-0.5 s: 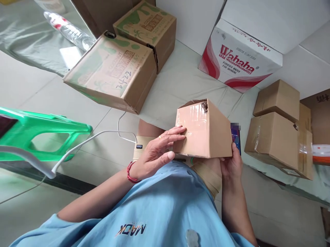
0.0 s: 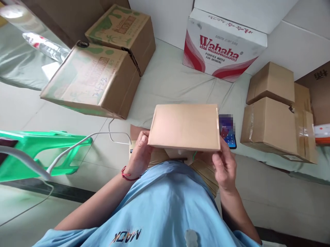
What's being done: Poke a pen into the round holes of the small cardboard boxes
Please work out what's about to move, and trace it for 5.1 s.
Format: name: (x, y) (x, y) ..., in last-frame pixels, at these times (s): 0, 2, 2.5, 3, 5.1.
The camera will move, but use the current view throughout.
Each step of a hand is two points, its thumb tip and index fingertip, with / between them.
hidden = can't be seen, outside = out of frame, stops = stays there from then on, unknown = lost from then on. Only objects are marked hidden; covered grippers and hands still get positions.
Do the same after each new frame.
small plain brown cardboard box: (186, 128) (186, 156) (199, 146) (190, 147) (195, 147)
right hand: (213, 155)/(214, 140) (218, 175)/(217, 150) (235, 158)/(239, 148) (230, 162)/(229, 155) (214, 120)/(213, 118)

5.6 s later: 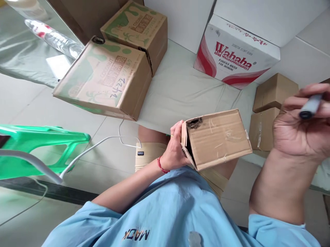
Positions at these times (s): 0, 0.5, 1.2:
small plain brown cardboard box: (217, 140) (220, 135) (218, 132)
black and translucent pen: (311, 106) (265, 106) hidden
left hand: (199, 169)/(184, 124) (205, 162)/(187, 119) (206, 155)/(186, 116)
right hand: (310, 107)/outside (247, 116)/(248, 108) unknown

